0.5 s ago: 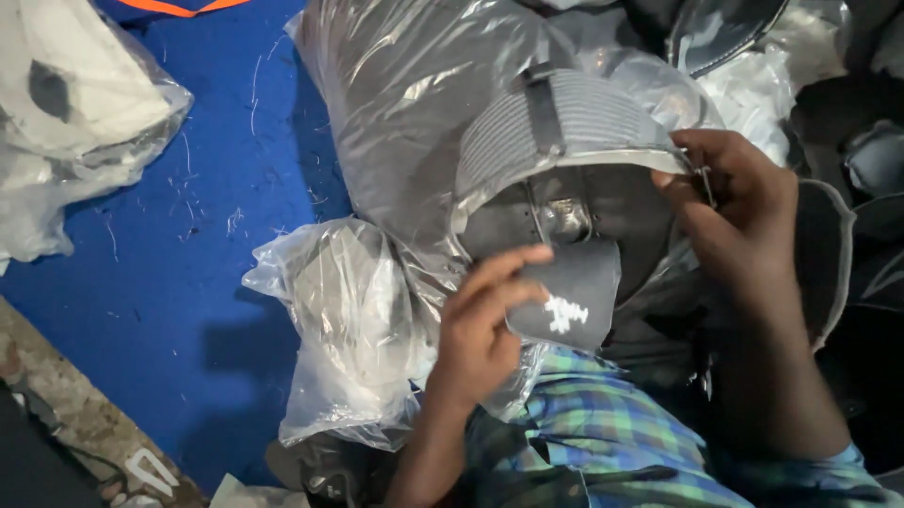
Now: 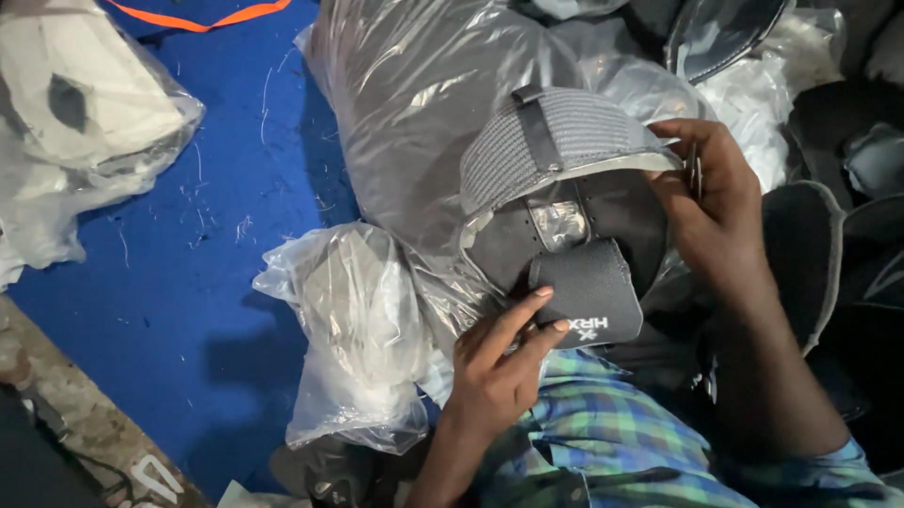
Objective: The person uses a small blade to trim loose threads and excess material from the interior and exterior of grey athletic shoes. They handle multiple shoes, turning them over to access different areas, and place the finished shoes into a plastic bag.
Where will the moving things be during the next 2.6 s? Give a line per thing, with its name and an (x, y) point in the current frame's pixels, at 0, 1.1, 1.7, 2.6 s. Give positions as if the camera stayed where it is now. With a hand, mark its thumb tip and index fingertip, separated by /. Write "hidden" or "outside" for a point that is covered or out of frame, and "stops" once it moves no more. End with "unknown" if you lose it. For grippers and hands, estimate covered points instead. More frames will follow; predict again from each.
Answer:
grey shoe upper with logo tongue: (565, 212) (786, 195) hidden hidden
grey shoe upper with dark lining: (723, 35) hidden outside (814, 162)
small metal trimming blade: (695, 172) (608, 187) outside (493, 334)
left hand: (544, 339)/(561, 327) (609, 274)/(584, 246) (631, 348)/(646, 342) (633, 289)/(576, 181)
right hand: (662, 177)/(663, 134) (639, 153)/(609, 140) (647, 5)/outside (437, 365)/(407, 280)

